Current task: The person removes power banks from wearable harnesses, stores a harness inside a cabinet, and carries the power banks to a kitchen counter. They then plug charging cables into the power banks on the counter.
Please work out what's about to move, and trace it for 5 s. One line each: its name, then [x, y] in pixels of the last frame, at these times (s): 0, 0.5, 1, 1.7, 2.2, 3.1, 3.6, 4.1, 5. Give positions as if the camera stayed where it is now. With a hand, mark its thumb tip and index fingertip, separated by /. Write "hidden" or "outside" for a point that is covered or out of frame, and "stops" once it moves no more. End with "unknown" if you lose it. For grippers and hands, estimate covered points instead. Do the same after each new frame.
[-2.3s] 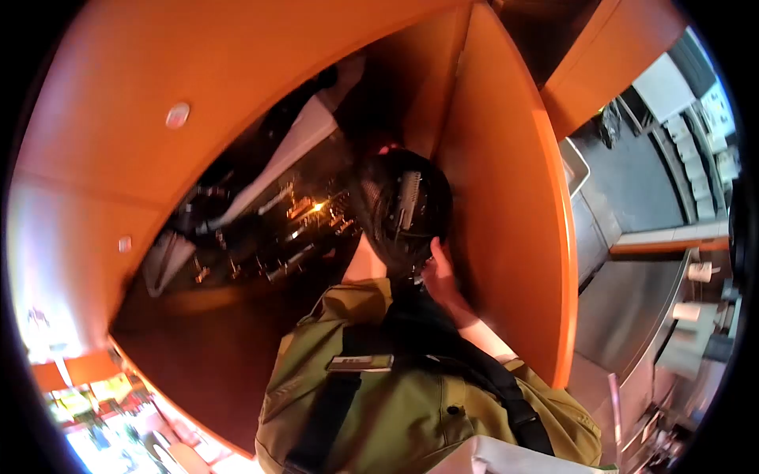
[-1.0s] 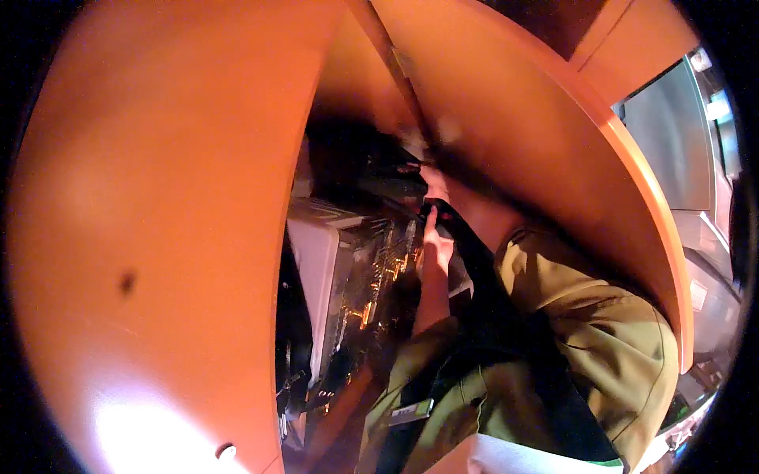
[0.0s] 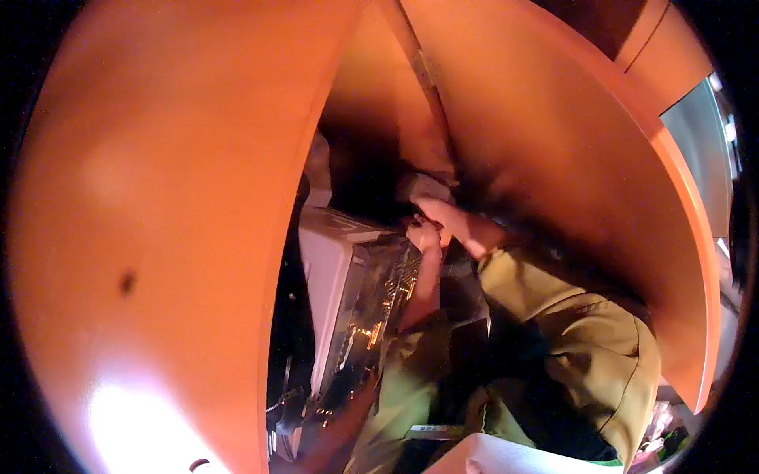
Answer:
orange cabinet door: [569, 166] [569, 166] [545, 185] [499, 275] [499, 275] [499, 275] [499, 275] hidden hidden
dark power bank with loop cable: hidden hidden hidden outside outside [699, 373] [718, 227] hidden hidden
left hand: [420, 210]/[409, 211] [413, 309]/[403, 307] [549, 336]/[550, 334] [538, 432]/[531, 428] [640, 458]/[637, 457] [711, 344]/[707, 351] [711, 187]/[713, 191] unknown
right hand: [406, 194]/[401, 192] [453, 300]/[451, 293] [583, 321]/[593, 285] [536, 396]/[529, 393] outside [699, 389]/[694, 371] [730, 224]/[723, 223] unknown

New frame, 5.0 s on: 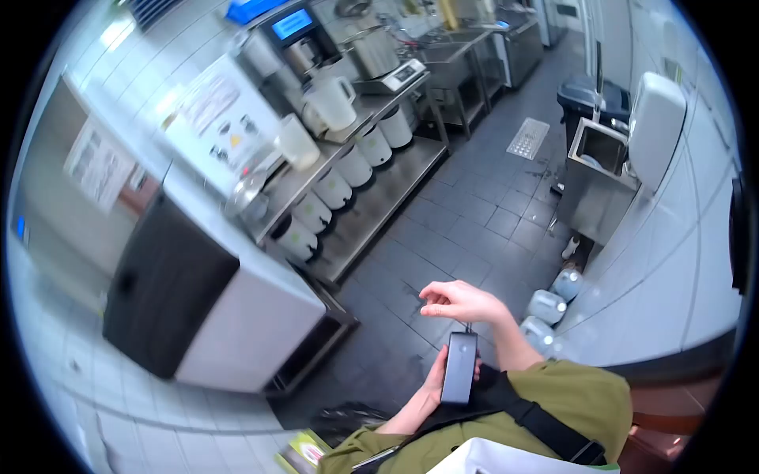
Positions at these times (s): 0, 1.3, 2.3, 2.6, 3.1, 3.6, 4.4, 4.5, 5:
dark power bank with loop cable: [459, 367] [480, 96] [530, 50] [537, 43] [548, 20] [520, 5] [520, 15] stops
left hand: [443, 342]/[477, 350] [477, 87]/[478, 97] [529, 43]/[528, 50] [537, 38]/[534, 43] [542, 15]/[546, 18] [516, 3]/[517, 5] [514, 10]/[516, 13] [514, 11]/[516, 14] [514, 9]/[510, 11]
right hand: [423, 313]/[425, 297] [464, 66]/[465, 67] [528, 20]/[526, 18] [532, 15]/[531, 13] [545, 10]/[545, 9] [533, 7]/[530, 7] [509, 9]/[508, 9] stops

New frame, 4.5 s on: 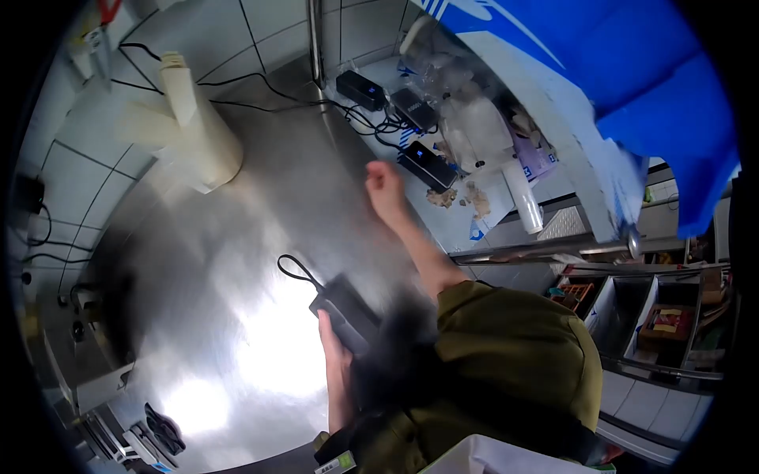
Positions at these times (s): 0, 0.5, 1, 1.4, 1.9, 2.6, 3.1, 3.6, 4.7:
dark power bank with loop cable: [346, 313] [327, 295] [307, 291] [314, 287] [316, 296] stops
dark power bank with blue display: [428, 167] [421, 152] [372, 203] [365, 201] stops
dark power bank with blue display: [361, 90] [361, 90] [361, 90] [361, 90] [361, 90] [360, 57] [312, 158] [311, 169] [316, 183]
grey 1000W charging hub: [414, 110] [414, 110] [414, 110] [410, 107] [403, 106] [400, 107] [401, 101] [403, 109] [264, 123]
left hand: [318, 310]/[333, 299] [340, 284]/[307, 274] [324, 283]/[286, 269] [325, 271]/[290, 247] [361, 161]/[357, 154] [310, 152]/[316, 151] [296, 154]/[291, 157] [300, 169]/[290, 174] [284, 135]/[268, 125]
right hand: [372, 177]/[374, 166] [411, 167]/[432, 149] [361, 196]/[390, 180] [413, 128]/[428, 109] [391, 118]/[409, 100] [360, 73]/[369, 56] [374, 116]/[387, 102] [401, 123]/[414, 119] [287, 101]/[286, 97]

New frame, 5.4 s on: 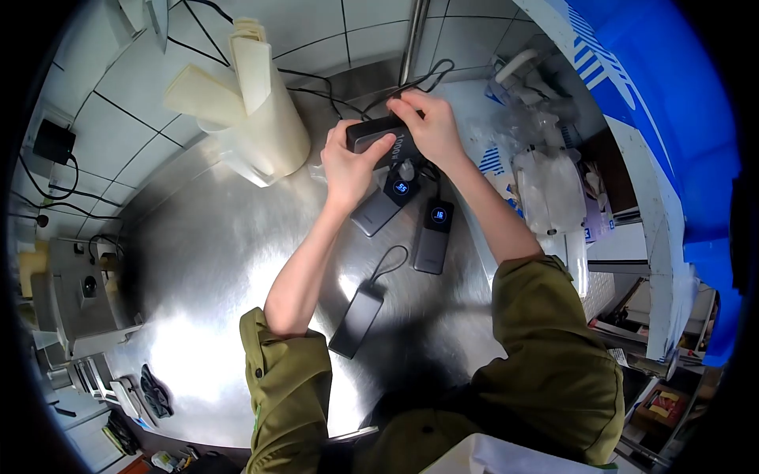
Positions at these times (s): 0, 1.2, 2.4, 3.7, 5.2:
dark power bank with blue display: [433, 236] [456, 256] [465, 258] [465, 258] [499, 202]
grey 1000W charging hub: [382, 140] [374, 134] [397, 113] [421, 130] [407, 130]
short black charging cable: [443, 174] [443, 174] [465, 197] [448, 200] [468, 165]
left hand: [390, 138]/[367, 128] [350, 128]/[348, 134] [360, 107]/[369, 110] [387, 130]/[379, 131] [376, 118]/[374, 123]
right hand: [396, 106]/[395, 103] [448, 257]/[460, 223] [485, 164]/[477, 156] [443, 135]/[447, 137] [471, 206]/[490, 186]

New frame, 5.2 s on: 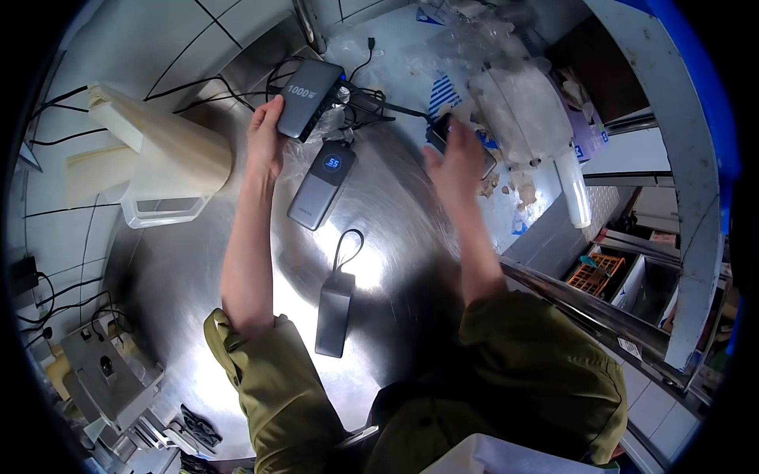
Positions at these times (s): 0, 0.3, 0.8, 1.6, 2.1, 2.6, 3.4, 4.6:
dark power bank with blue display: [321, 185] [321, 185] [371, 191] [453, 176] [422, 210] [413, 209] stops
grey 1000W charging hub: [307, 100] [309, 94] [305, 103] [303, 117] [298, 120] [301, 110] [313, 118] [320, 126]
short black charging cable: [325, 119] [325, 119] [325, 119] [325, 119] [325, 119] [347, 140] [363, 127] [362, 129]
left hand: [278, 97]/[281, 101] [278, 91]/[282, 96] [275, 102]/[280, 104] [272, 116]/[279, 118] [268, 121]/[276, 124] [276, 113]/[275, 114] [278, 120]/[284, 124] [292, 128]/[289, 132]
right hand: [426, 155]/[442, 127] [282, 223]/[291, 191] [370, 223]/[393, 177] [459, 201]/[479, 167] [432, 206]/[440, 186] [334, 114]/[336, 111] [359, 119]/[366, 122] [363, 127]/[370, 128]

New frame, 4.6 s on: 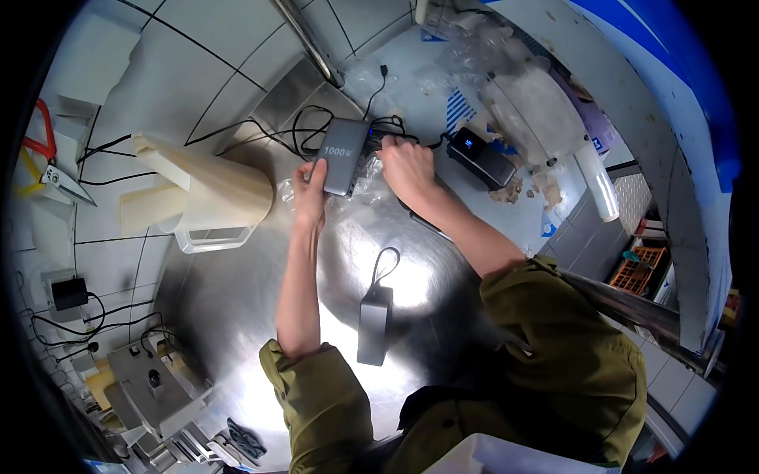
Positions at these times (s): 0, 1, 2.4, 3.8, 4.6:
dark power bank with loop cable: [375, 326] [375, 326] [373, 329] [410, 353] [413, 378]
grey 1000W charging hub: [343, 156] [349, 174] [351, 170] [350, 177] [350, 177]
short black charging cable: [382, 154] [400, 176] [399, 189] stops
left hand: [321, 160]/[320, 163] [346, 173]/[354, 180] [348, 165]/[353, 175] [412, 361]/[399, 338] [413, 402]/[405, 364]
right hand: [383, 152]/[390, 152] [376, 143]/[386, 152] [377, 290]/[371, 289] [441, 336]/[448, 333] [450, 378]/[457, 369]

